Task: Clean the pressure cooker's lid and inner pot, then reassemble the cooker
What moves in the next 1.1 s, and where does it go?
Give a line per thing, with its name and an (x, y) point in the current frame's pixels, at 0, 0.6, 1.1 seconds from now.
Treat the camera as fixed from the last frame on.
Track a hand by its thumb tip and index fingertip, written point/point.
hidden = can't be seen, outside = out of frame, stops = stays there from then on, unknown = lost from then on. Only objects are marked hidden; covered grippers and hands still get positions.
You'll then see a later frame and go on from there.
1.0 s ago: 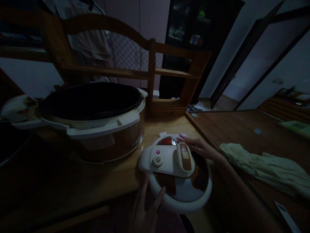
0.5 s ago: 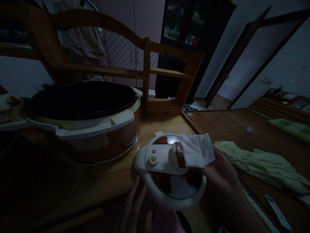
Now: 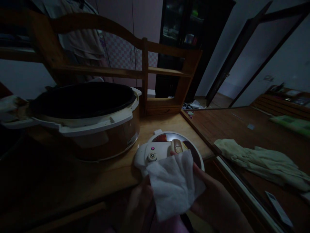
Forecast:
white cleaning wipe: (173, 184) (157, 176) (124, 163)
left hand: (149, 181)/(162, 175) (140, 165)/(146, 159) (122, 167)/(123, 161)
right hand: (191, 163)/(173, 161) (184, 170)/(172, 159) (190, 175)/(180, 158)

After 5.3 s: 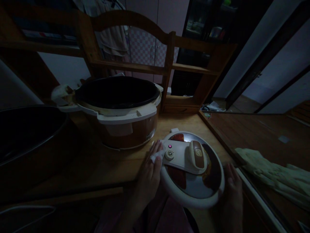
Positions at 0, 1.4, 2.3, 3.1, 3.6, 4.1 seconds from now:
white cleaning wipe: (156, 157) (152, 159) (164, 171) (137, 175) (135, 170) (160, 162)
left hand: (159, 163)/(163, 147) (151, 149)/(157, 143) (167, 175)/(164, 154) (139, 184)/(136, 176) (131, 173)/(133, 162) (163, 161)/(164, 145)
right hand: (229, 177)/(231, 166) (222, 176)/(220, 164) stops

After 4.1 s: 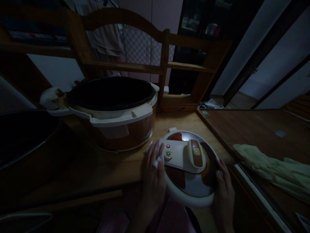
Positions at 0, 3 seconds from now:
white cleaning wipe: (158, 162) (43, 112)
left hand: (161, 161)/(162, 145) (61, 93)/(67, 97)

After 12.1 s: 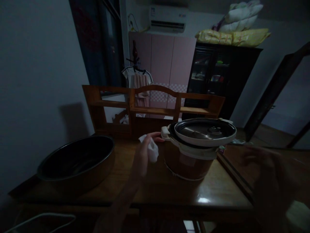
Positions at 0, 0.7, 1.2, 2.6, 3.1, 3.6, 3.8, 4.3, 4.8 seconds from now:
white cleaning wipe: (151, 148) (137, 174) (146, 180) (138, 169) (134, 180) (132, 191) (144, 180) (145, 183) (131, 176)
dark inner pot: (78, 164) (78, 164) (84, 160) (136, 162) (135, 164) (131, 164) (125, 161) (117, 159) (120, 161)
left hand: (154, 135)/(162, 133) (58, 162)/(38, 162) (64, 156)/(57, 167) (119, 164)/(121, 146) (118, 167)/(119, 148) (110, 167)/(111, 150) (103, 165)/(103, 153) (94, 165)/(95, 158) (98, 169)/(99, 162)
right hand: (238, 160)/(227, 156) (142, 168)/(142, 173) (153, 170)/(151, 170) (148, 183)/(137, 170) (143, 186)/(138, 187) (140, 188)/(135, 185) (154, 171)/(145, 170) (157, 174)/(143, 172) (135, 178)/(130, 174)

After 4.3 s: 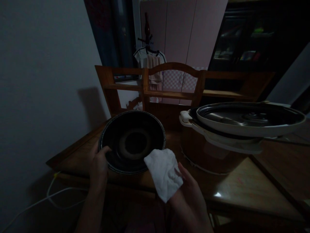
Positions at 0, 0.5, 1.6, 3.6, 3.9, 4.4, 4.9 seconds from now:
white cleaning wipe: (164, 172) (147, 162) (150, 174) (127, 188) (129, 194) (132, 191) (131, 194)
dark inner pot: (132, 142) (136, 145) (139, 151) (141, 150) stops
left hand: (111, 147)/(111, 140) (114, 151)/(115, 144) (117, 164)/(108, 147) (118, 169)/(107, 150) (117, 169)/(105, 152) stops
right hand: (178, 164)/(161, 160) (151, 164)/(146, 159) (153, 176)/(154, 183) (121, 181)/(115, 186) (124, 177)/(120, 187) (130, 185)/(128, 188) (128, 184)/(123, 189)

